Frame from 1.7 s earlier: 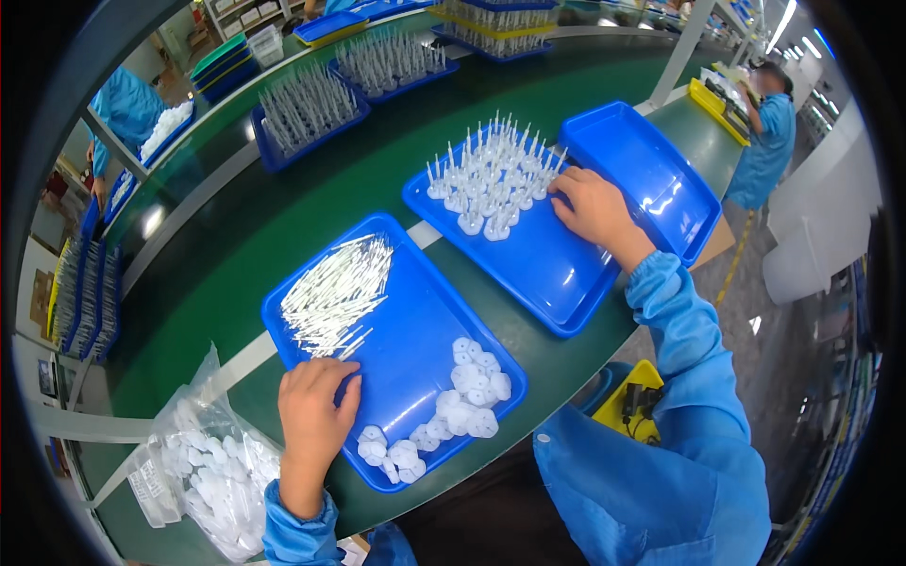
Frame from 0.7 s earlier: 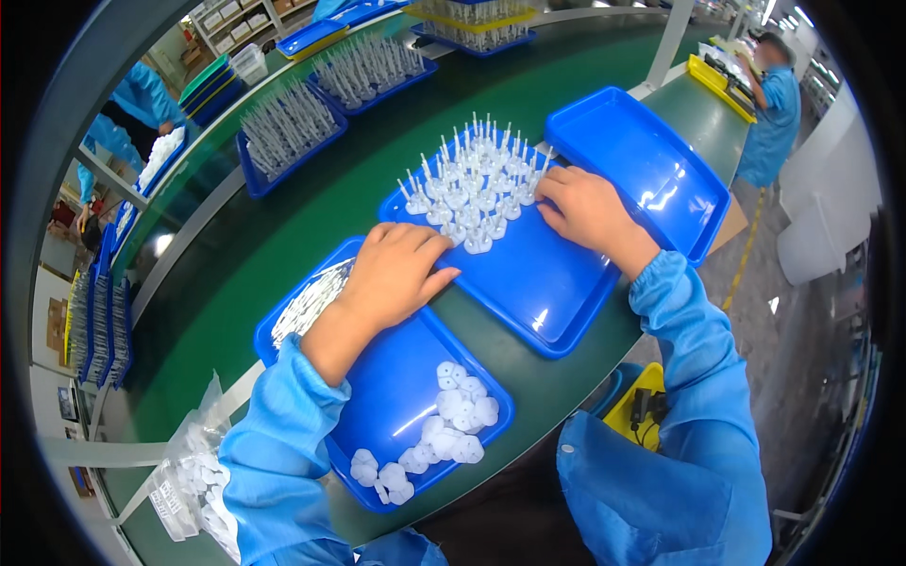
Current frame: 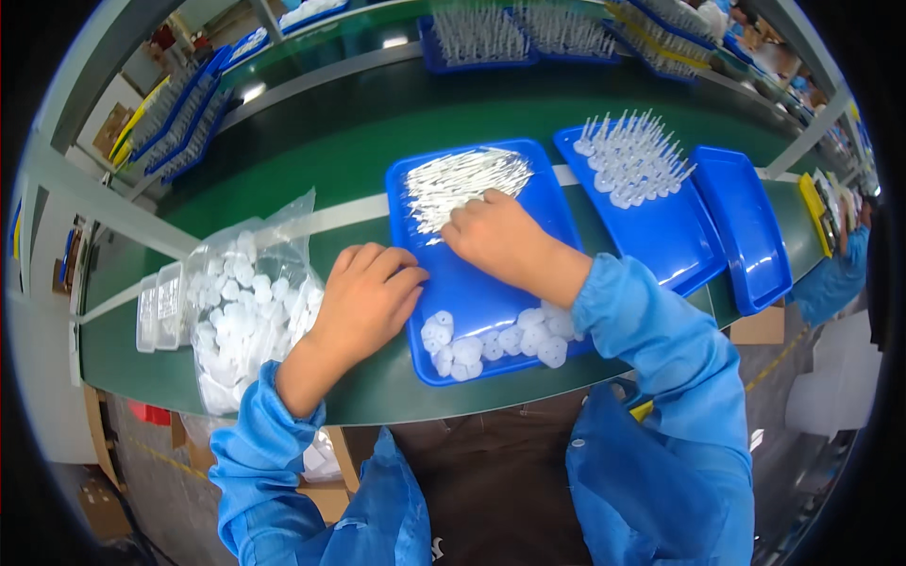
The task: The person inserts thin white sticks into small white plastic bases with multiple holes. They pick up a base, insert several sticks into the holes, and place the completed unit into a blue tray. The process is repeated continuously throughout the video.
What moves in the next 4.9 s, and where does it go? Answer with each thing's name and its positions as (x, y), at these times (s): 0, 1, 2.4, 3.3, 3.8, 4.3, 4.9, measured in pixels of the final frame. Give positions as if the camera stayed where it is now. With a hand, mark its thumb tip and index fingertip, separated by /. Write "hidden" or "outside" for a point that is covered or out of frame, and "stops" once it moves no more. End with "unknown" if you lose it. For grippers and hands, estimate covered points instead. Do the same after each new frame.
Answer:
white plastic base with holes: hidden (434, 203) (449, 214) (457, 220) stops
thin white stick: hidden (509, 247) (474, 219) (475, 223) hidden hidden hidden
left hand: (416, 299)/(423, 279) (435, 209)/(435, 187) (446, 229)/(451, 198) (456, 237)/(458, 201) (458, 242)/(461, 205) (471, 243)/(458, 202) (472, 246)/(462, 199)
right hand: (468, 243)/(465, 239) (509, 250)/(506, 238) (480, 233)/(478, 219) (474, 236)/(482, 234) (477, 228)/(480, 220) (500, 240)/(476, 212) (507, 250)/(479, 229)

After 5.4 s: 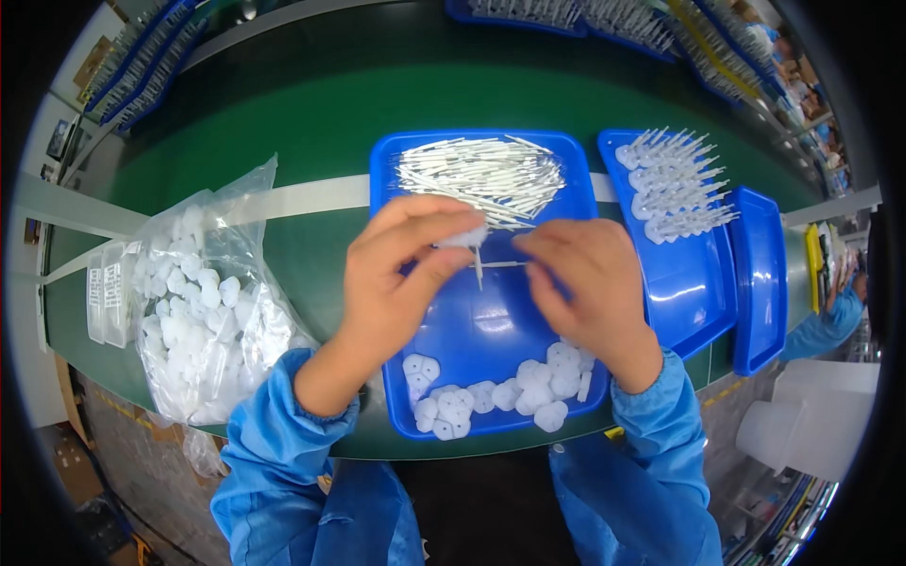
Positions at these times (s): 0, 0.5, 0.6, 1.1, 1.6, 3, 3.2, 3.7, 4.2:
white plastic base with holes: (464, 235) (462, 229) (457, 227) (456, 224) (465, 230) (475, 248) (474, 248) (481, 253) (487, 255)
thin white stick: (504, 263) (504, 256) (512, 256) (495, 249) (491, 246) hidden hidden hidden hidden
left hand: (463, 255)/(475, 217) (456, 244)/(468, 201) (455, 244)/(466, 199) (452, 242)/(466, 198) (460, 248)/(477, 212) (483, 277)/(480, 222) (479, 279)/(483, 224) (481, 280)/(490, 223) (485, 289)/(490, 223)
right hand: (534, 267)/(520, 238) (497, 262)/(498, 247) (501, 262)/(500, 247) (499, 265)/(499, 242) (500, 262)/(502, 250) (529, 270)/(501, 242) (530, 278)/(496, 250) (535, 272)/(499, 247) (540, 272)/(503, 244)

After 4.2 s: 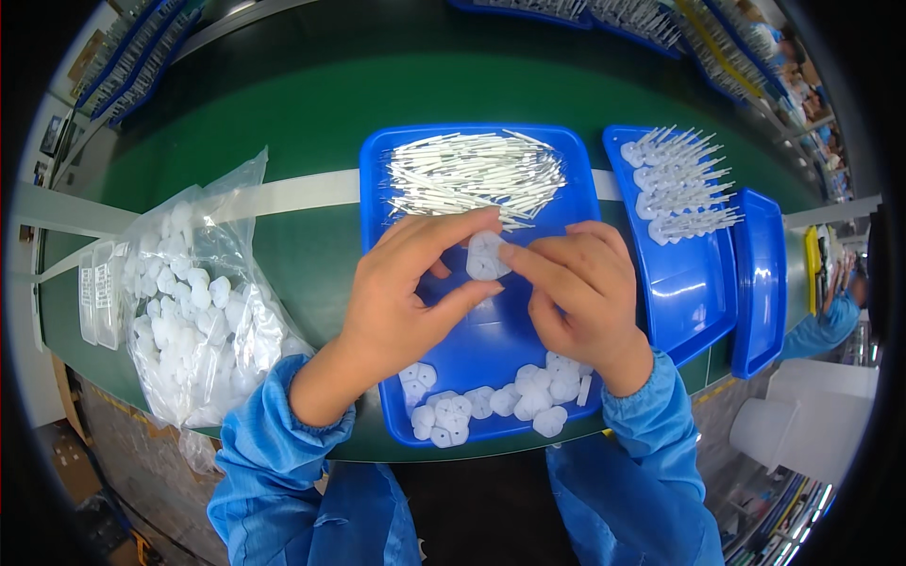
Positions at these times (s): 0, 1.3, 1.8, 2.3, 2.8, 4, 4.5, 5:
white plastic base with holes: (487, 256) (438, 231) (452, 240) (431, 219) (439, 225) (463, 242) (458, 250) (469, 257)
thin white stick: hidden (430, 274) (451, 300) (439, 277) (455, 285) (490, 289) hidden hidden
thin white stick: hidden (461, 286) (475, 302) (458, 279) (468, 281) (499, 291) hidden hidden
thin white stick: hidden (519, 212) (485, 255) (538, 262) (514, 269) (485, 241) hidden hidden
left hand: (485, 291)/(491, 223) (432, 259)/(448, 195) (445, 273)/(457, 209) (426, 249)/(428, 183) (428, 253)/(441, 200) (452, 275)/(462, 227) (472, 280)/(465, 219) (473, 291)/(478, 223)
right hand: (542, 275)/(504, 246) (551, 224)/(543, 208) (492, 274)/(490, 242) (517, 265)/(513, 251) (492, 268)/(490, 244) (481, 259)/(490, 243) (514, 278)/(479, 244) (531, 300)/(500, 271)

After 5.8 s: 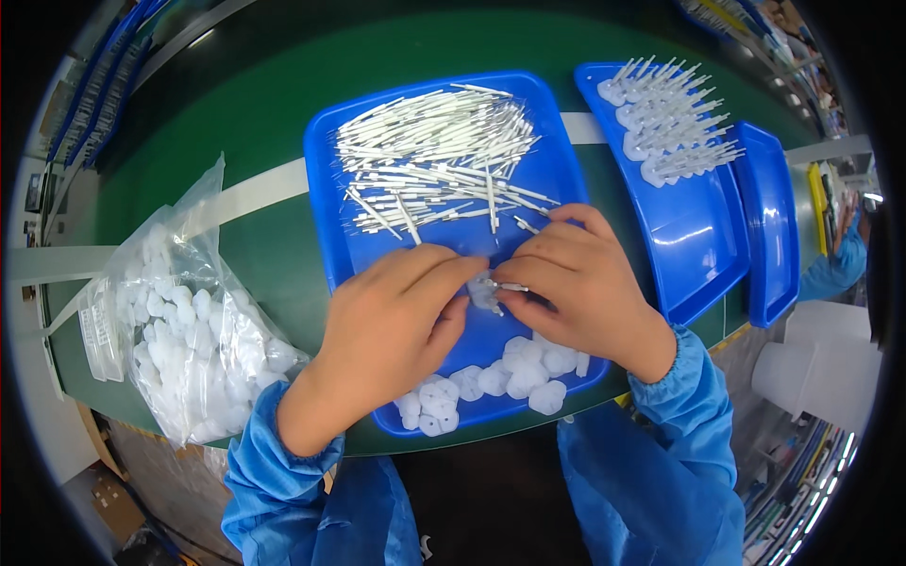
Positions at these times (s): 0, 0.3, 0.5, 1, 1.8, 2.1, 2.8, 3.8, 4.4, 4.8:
white plastic base with holes: (484, 291) (487, 282) (685, 212) (715, 204) (716, 185) stops
white plastic base with holes: hidden hidden hidden hidden hidden hidden (402, 196) (436, 217) (434, 223) (446, 234)
thin white stick: hidden hidden hidden hidden hidden (550, 225) (490, 224) (457, 220) (456, 216) (490, 239)
left hand: (448, 298)/(479, 257) (450, 297)/(463, 262) (405, 298)/(422, 280) (404, 288)/(421, 271) (467, 308)/(485, 286) (529, 309)/(549, 271) (408, 221)/(402, 160) (425, 239)/(438, 189) (438, 246)/(435, 194) (459, 260)/(445, 198)
right hand: (515, 299)/(509, 281) (518, 293)/(516, 286) (697, 223)/(698, 219) (716, 201)/(714, 191) (540, 239)/(542, 234) (561, 239)/(562, 217) (467, 224)/(458, 197) (458, 243)/(465, 238) (458, 230)/(466, 223) (477, 245)/(472, 213)

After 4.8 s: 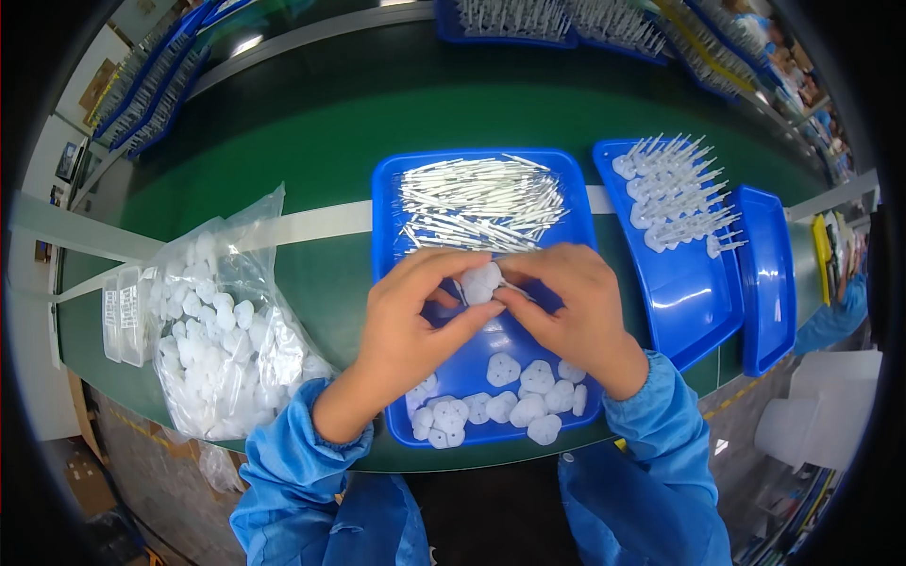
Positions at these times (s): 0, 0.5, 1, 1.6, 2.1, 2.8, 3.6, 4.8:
white plastic base with holes: (480, 282) (473, 280) (479, 284) (458, 255) (456, 261) (466, 271) (459, 288) (471, 293)
thin white stick: (515, 289) hidden hidden (470, 305) (485, 303) (486, 312) (483, 310) hidden
thin white stick: hidden hidden hidden (532, 269) (500, 284) (486, 279) (479, 285) hidden
left hand: (488, 304)/(483, 252) (480, 306)/(481, 244) (482, 307)/(493, 247) (458, 272)/(460, 224) (457, 277)/(459, 235) (460, 287)/(473, 251) (460, 309)/(463, 269) (470, 312)/(476, 256)
right hand: (503, 293)/(503, 266) (512, 318)/(492, 285) (516, 307)/(499, 272) (514, 276)/(511, 256) (502, 295)/(497, 276) (488, 292)/(496, 284) (484, 301)/(492, 294) (516, 324)/(498, 302)

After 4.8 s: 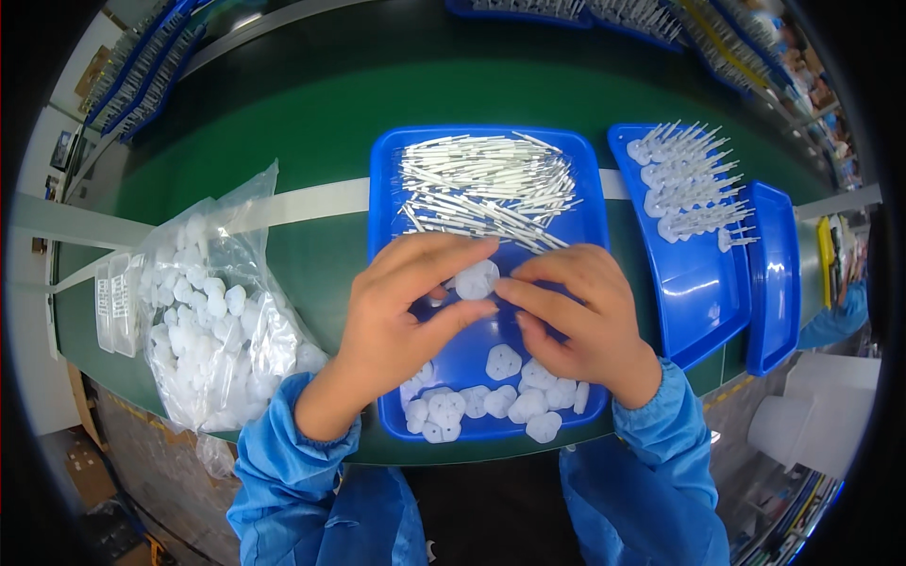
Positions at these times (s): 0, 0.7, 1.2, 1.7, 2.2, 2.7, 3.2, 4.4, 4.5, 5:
white plastic base with holes: (476, 280) (438, 242) (442, 244) (451, 248) (461, 265) (463, 272) (450, 265) (506, 298) (517, 305) (519, 314)
thin white stick: hidden (447, 291) (435, 303) (462, 292) (482, 310) (493, 312) hidden hidden hidden hidden
thin white stick: hidden (477, 271) (460, 301) (472, 292) (491, 306) (500, 310) hidden hidden hidden hidden
thin white stick: hidden (525, 253) (502, 274) (481, 261) (481, 260) (480, 266) hidden hidden hidden hidden
left hand: (475, 300)/(483, 240) (431, 263)/(449, 205) (437, 273)/(450, 213) (437, 271)/(461, 224) (446, 284)/(472, 239) (456, 298)/(469, 245) (471, 293)/(460, 228) (461, 330)/(501, 252) (460, 336)/(506, 266) (502, 316)/(515, 294)
right hand: (523, 314)/(505, 291) (507, 259)/(494, 235) (493, 282)/(491, 257) (487, 283)/(488, 259) (484, 277)/(492, 263) (487, 278)/(495, 271) (515, 284)/(488, 257) (539, 311)/(532, 297) (542, 318)/(537, 300) (541, 323)/(539, 313)

